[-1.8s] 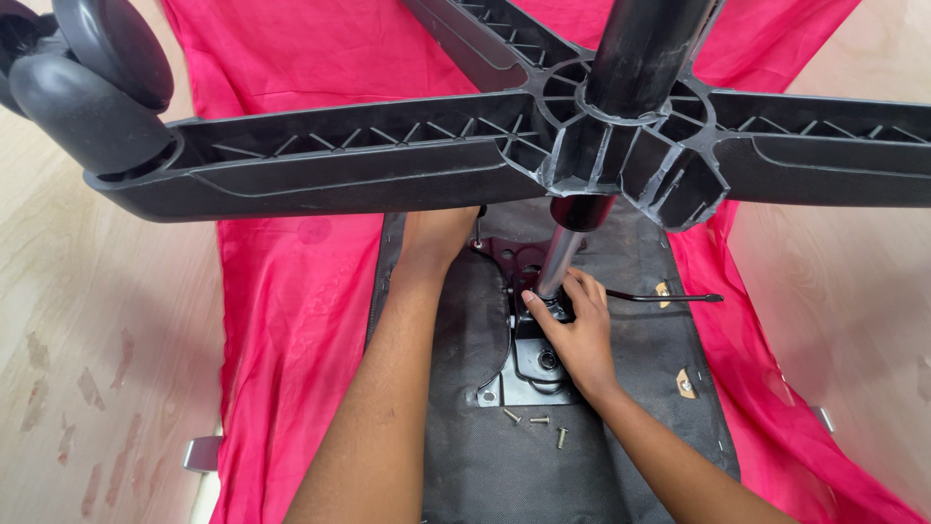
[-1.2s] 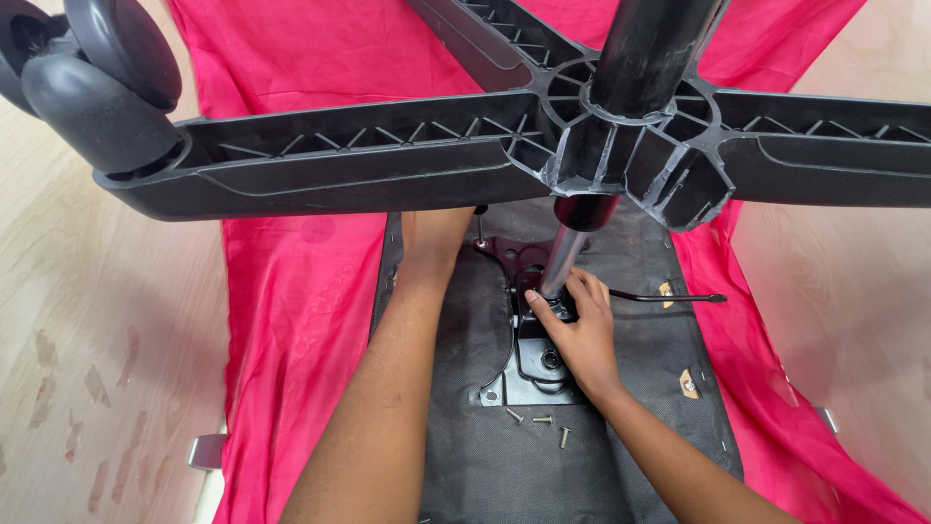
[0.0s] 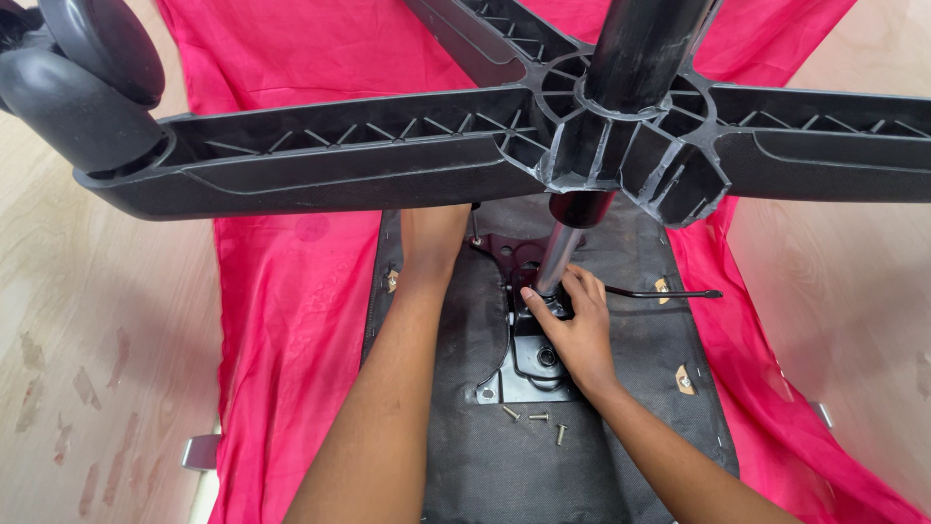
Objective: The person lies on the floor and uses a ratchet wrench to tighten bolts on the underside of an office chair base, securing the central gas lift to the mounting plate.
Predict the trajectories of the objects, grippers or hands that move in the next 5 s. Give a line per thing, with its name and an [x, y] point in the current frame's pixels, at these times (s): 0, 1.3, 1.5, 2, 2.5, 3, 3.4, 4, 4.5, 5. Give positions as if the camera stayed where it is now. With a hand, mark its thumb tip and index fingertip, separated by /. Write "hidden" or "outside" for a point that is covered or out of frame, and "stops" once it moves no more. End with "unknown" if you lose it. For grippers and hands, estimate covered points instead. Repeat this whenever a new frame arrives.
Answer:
left hand: [468, 182]/[467, 178] [468, 177]/[467, 175] [486, 176]/[482, 165] [481, 183]/[482, 180] [465, 183]/[463, 192] [465, 195]/[468, 204] [478, 189]/[475, 192] [471, 174]/[470, 170] stops

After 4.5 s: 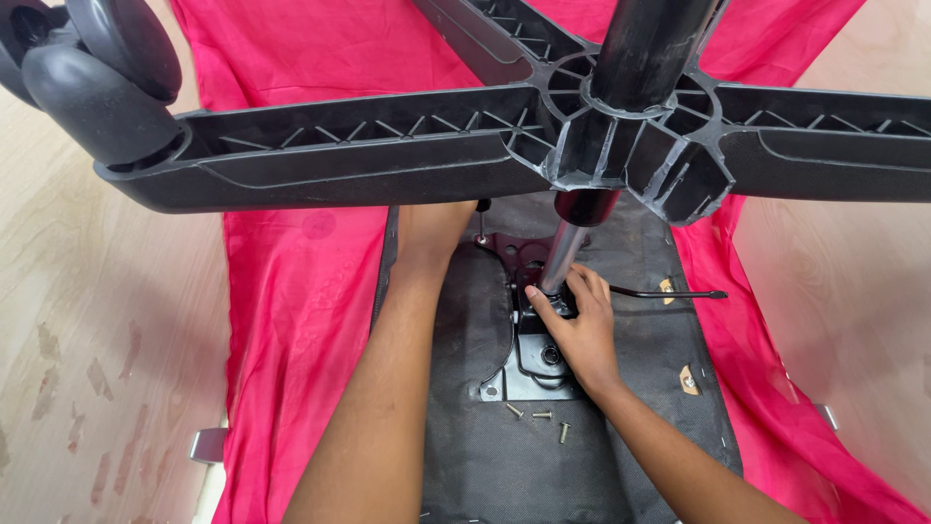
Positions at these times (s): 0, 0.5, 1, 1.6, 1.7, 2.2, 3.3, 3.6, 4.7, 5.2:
black-handled screwdriver: [483, 205] [480, 205] [483, 205] [478, 208] [480, 207] [491, 205] [480, 204] [453, 227] [514, 325] [515, 323]
left hand: [476, 179]/[473, 176] [475, 180]/[473, 171] [479, 172]/[480, 165] [466, 168]/[467, 169] [471, 170]/[472, 172] [486, 187]/[489, 175] [475, 174]/[472, 172] [430, 181]/[423, 188] [489, 236]/[471, 208] [495, 233]/[479, 217]
right hand: [528, 294]/[547, 277] [528, 293]/[549, 274] [528, 294]/[548, 277] [529, 295]/[548, 275] [528, 294]/[548, 276] [529, 294]/[549, 275] [531, 293]/[550, 273] [536, 290]/[560, 270] [521, 345]/[539, 344] [521, 342]/[537, 341]

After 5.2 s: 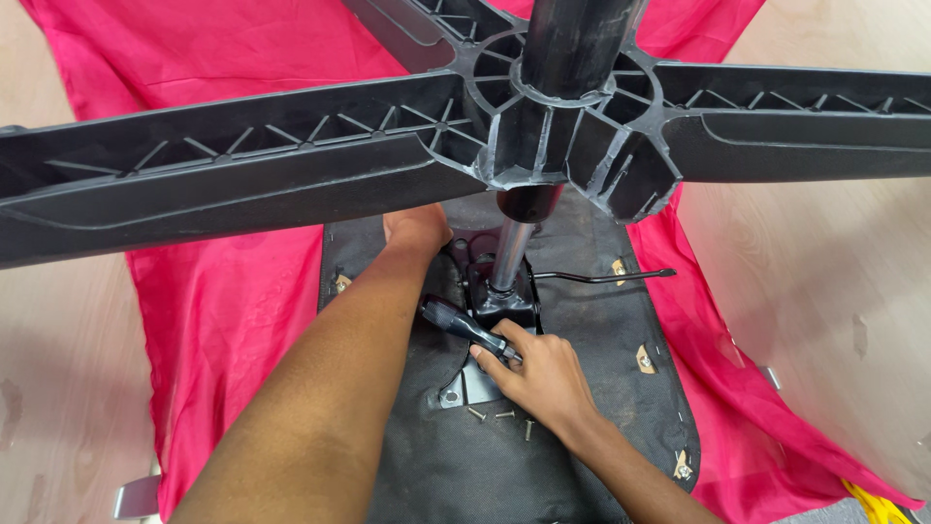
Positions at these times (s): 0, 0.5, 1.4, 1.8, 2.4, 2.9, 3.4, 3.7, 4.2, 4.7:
black-handled screwdriver: [468, 329] [473, 330] [469, 330] [482, 324] [660, 301] [475, 208] [459, 207] [457, 207] [435, 210] [434, 209]
silver screw: hidden hidden hidden [432, 232] [416, 249] [416, 249] [416, 249] [416, 249] [416, 249] hidden
left hand: [444, 229]/[426, 212] [440, 233]/[430, 229] [446, 229]/[433, 195] [430, 240]/[429, 227] [446, 306]/[424, 272] [444, 301]/[421, 255] [446, 301]/[423, 257] [446, 301]/[423, 258] [432, 280]/[407, 241] [420, 198]/[423, 197]
right hand: [476, 350]/[493, 345] [479, 350]/[494, 345] [478, 352]/[493, 347] [485, 349]/[496, 332] [603, 276]/[606, 265] [481, 199]/[483, 195] [458, 203]/[472, 194] [457, 202]/[461, 187] [447, 213]/[433, 189] [432, 206]/[428, 185]

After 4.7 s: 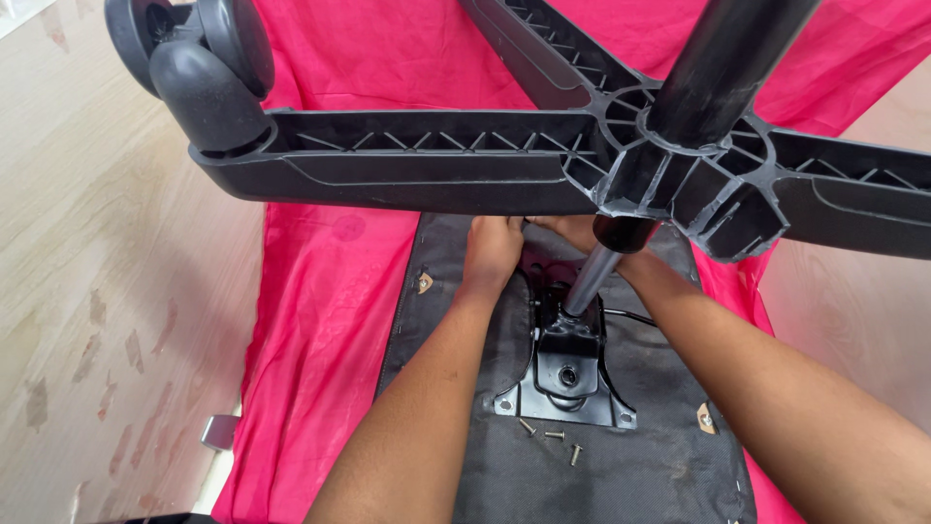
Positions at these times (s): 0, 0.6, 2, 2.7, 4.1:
left hand: [517, 209]/[517, 209] [519, 221]/[517, 214] [545, 216]/[526, 193] stops
right hand: [526, 217]/[523, 198] [582, 178]/[586, 169] [600, 171]/[593, 168] [607, 169]/[598, 165] [611, 169]/[598, 164]

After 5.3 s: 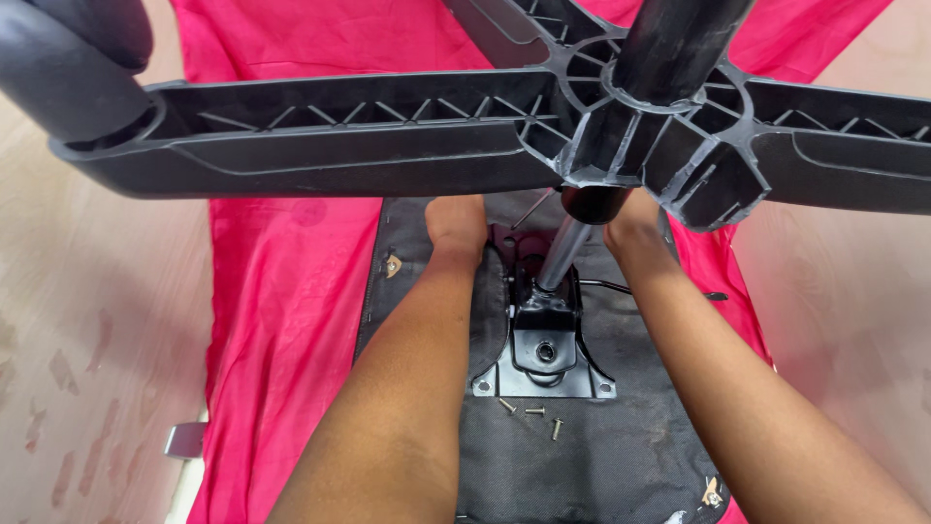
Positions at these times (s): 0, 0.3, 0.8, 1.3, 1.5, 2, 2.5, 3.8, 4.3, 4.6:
black-handled screwdriver: [550, 195] [555, 198] [620, 222] [616, 230] [609, 233] [607, 228] [515, 191] [501, 190] [490, 190] [476, 188]
left hand: [469, 223]/[472, 213] [478, 212]/[478, 208] [490, 224]/[473, 216] [482, 209]/[476, 201] [485, 213]/[478, 201] [486, 224]/[470, 211] [474, 235]/[473, 224] [480, 239]/[477, 225] [503, 202]/[480, 203] [496, 185]/[483, 177]
right hand: [630, 156]/[614, 145] [625, 166]/[620, 151] [672, 213]/[674, 210] [670, 215]/[660, 216] [668, 220]/[657, 220] [656, 210]/[645, 208] [567, 192]/[561, 175] [566, 163]/[567, 152] [566, 157]/[567, 148] [577, 159]/[578, 150]

